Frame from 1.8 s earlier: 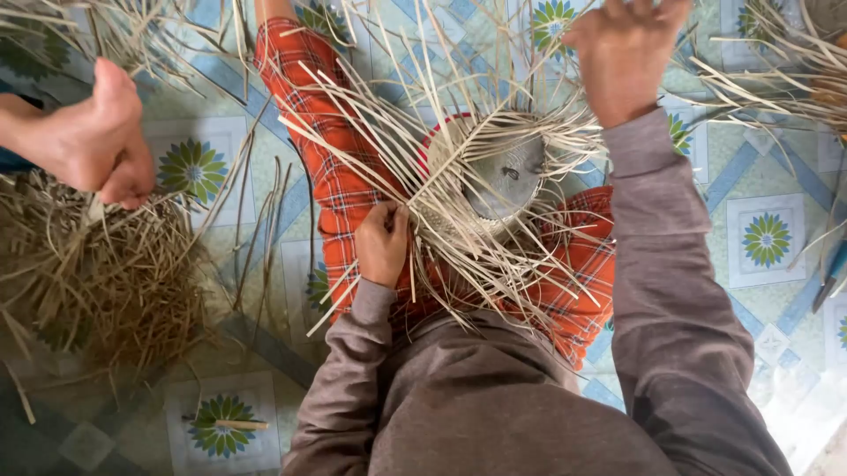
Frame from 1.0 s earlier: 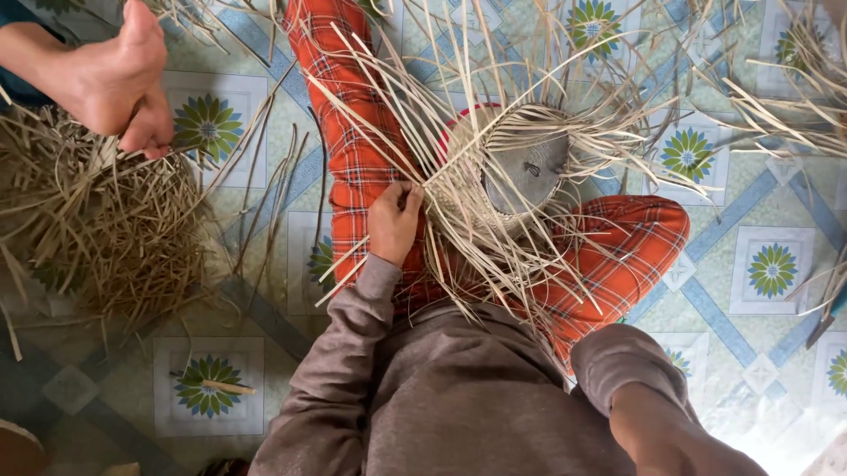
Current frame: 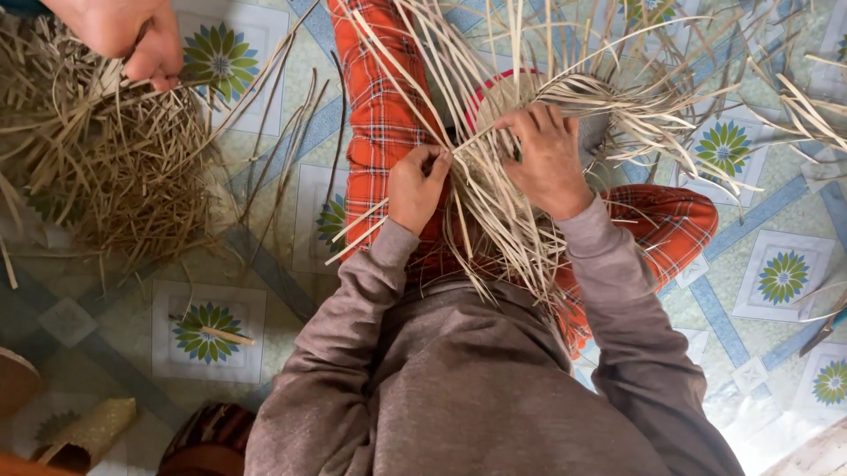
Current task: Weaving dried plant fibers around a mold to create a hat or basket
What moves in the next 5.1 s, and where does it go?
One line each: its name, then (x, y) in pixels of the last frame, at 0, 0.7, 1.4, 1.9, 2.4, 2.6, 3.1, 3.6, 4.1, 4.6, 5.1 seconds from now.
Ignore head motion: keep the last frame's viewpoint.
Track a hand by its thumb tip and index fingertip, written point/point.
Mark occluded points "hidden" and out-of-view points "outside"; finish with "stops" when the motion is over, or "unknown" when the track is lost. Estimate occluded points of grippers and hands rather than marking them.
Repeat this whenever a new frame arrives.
left hand: (449, 157)/(447, 156) (460, 165)/(445, 152) (446, 157)/(448, 147) (449, 156)/(452, 152) (446, 155)/(450, 150) (446, 156)/(452, 150) (451, 152)/(453, 149) (456, 150)/(450, 157) (458, 143)/(460, 149) (454, 145)/(454, 145) (460, 143)/(460, 131)
right hand: (507, 157)/(499, 126) (457, 141)/(459, 146) (451, 138)/(458, 136) (471, 149)/(459, 156) (454, 122)/(460, 130) (448, 118)/(458, 127) (452, 125)/(464, 125) (462, 132)/(464, 133) (475, 149)/(470, 146) (475, 142)/(492, 141) (468, 130)/(470, 127)

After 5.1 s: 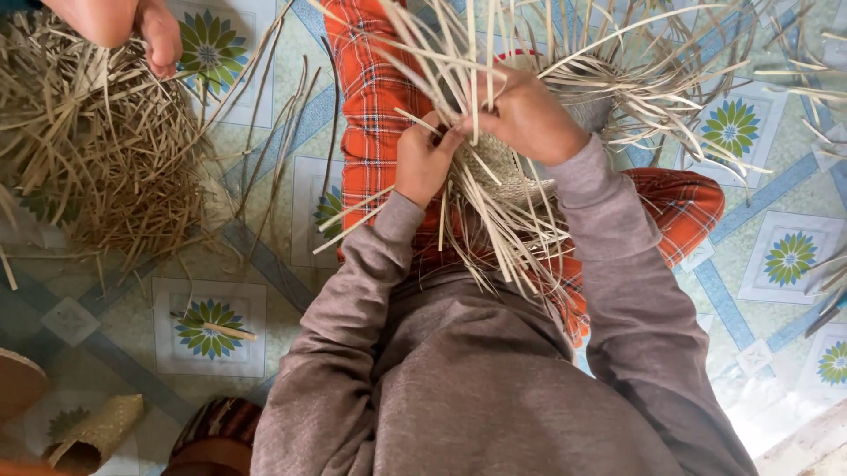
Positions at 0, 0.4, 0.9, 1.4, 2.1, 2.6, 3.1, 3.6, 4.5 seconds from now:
left hand: (462, 130)/(462, 118) (466, 129)/(465, 136) (465, 132)/(464, 111) (466, 133)/(466, 124) (471, 129)/(471, 124) (469, 122)/(470, 118) (476, 126)/(471, 128) (455, 115)/(457, 118) (485, 125)/(474, 136)
right hand: (470, 116)/(471, 114) (473, 114)/(470, 117) (471, 115)/(482, 111) (478, 117)/(478, 112) (476, 104)/(480, 100) (509, 115)/(486, 110) (478, 103)/(477, 102) (493, 115)/(487, 110) (489, 102)/(488, 110)

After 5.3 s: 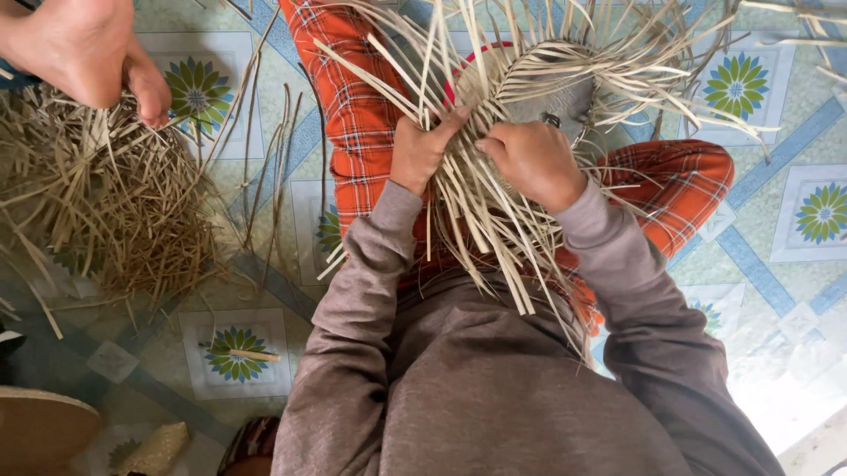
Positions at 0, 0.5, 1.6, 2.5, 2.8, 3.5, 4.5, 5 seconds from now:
partly woven fiber basket on a gray mold: (521, 108) (534, 111) (557, 112) (561, 113) (542, 120) (521, 116) stops
left hand: (458, 115)/(454, 113) (462, 115)/(452, 115) (490, 115)/(478, 127) (475, 111)/(463, 119) (469, 112)/(456, 129) (442, 96)/(445, 115) (459, 105)/(425, 141) (454, 101)/(454, 110)
right hand: (486, 144)/(497, 150) (487, 153)/(488, 160) (495, 146)/(490, 156) (623, 260)/(609, 268) (632, 285)/(631, 297) (446, 196)/(454, 129) (557, 229)/(566, 231) (561, 267)/(542, 253)

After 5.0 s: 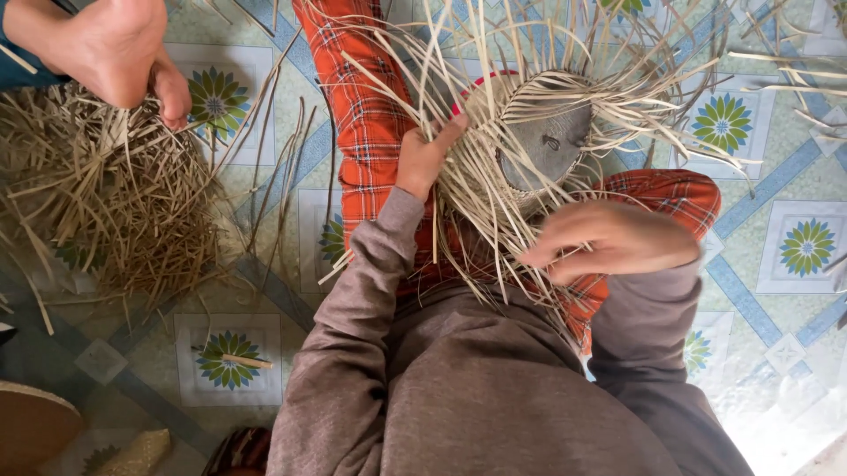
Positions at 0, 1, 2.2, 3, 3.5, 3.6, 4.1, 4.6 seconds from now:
partly woven fiber basket on a gray mold: (525, 139) (524, 143) (537, 122) stops
long pale dried fiber strip: hidden hidden hidden (296, 140) (318, 165) (311, 169) (298, 169) hidden
left hand: (464, 123)/(462, 132) (468, 119)/(448, 157) (373, 171)/(374, 167) (326, 191)/(320, 193) (317, 180)/(319, 180) (316, 180)/(314, 180) (294, 194)/(293, 185) (292, 59)/(294, 47)
right hand: (561, 274)/(544, 261) (517, 348)/(513, 356) (715, 181)/(722, 183) (732, 183)/(729, 195) (729, 183)/(728, 192) (729, 182)/(728, 190) (702, 201)/(708, 203) (695, 200)/(702, 203)

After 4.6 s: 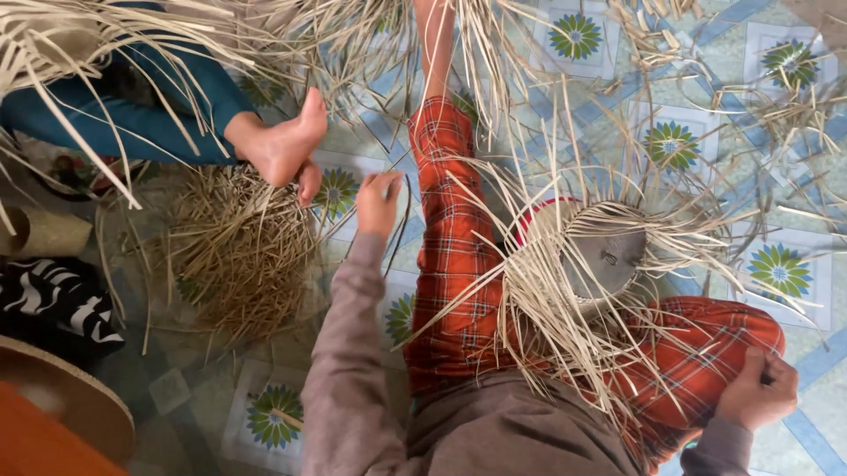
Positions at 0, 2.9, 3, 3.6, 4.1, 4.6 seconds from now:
long pale dried fiber strip: hidden (764, 371) (784, 380) (675, 371) (579, 314) (554, 294)
left hand: (400, 185)/(403, 178) (552, 245)/(551, 250) (596, 290)/(588, 292) (646, 362)/(667, 354) (404, 133)/(405, 139) (414, 130)/(403, 135)

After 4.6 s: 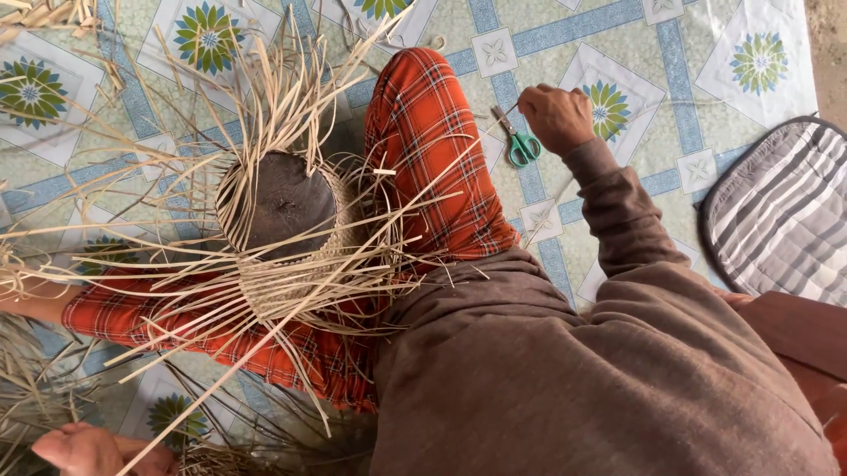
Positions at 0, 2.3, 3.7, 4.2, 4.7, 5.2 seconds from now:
thin dried fiber strip: (562, 193) (562, 193) (595, 108) (474, 161) (456, 159) (375, 213)
left hand: (89, 430)/(95, 440) (286, 370)/(280, 345) (397, 309)/(391, 271) (447, 191)/(449, 178) (381, 220)/(380, 213) (337, 242)/(340, 240)
right hand: (527, 95)/(529, 112) (432, 255)/(417, 253) (610, 56)/(615, 58) (473, 170)/(469, 166) (532, 100)/(528, 100) (441, 207)/(442, 203)

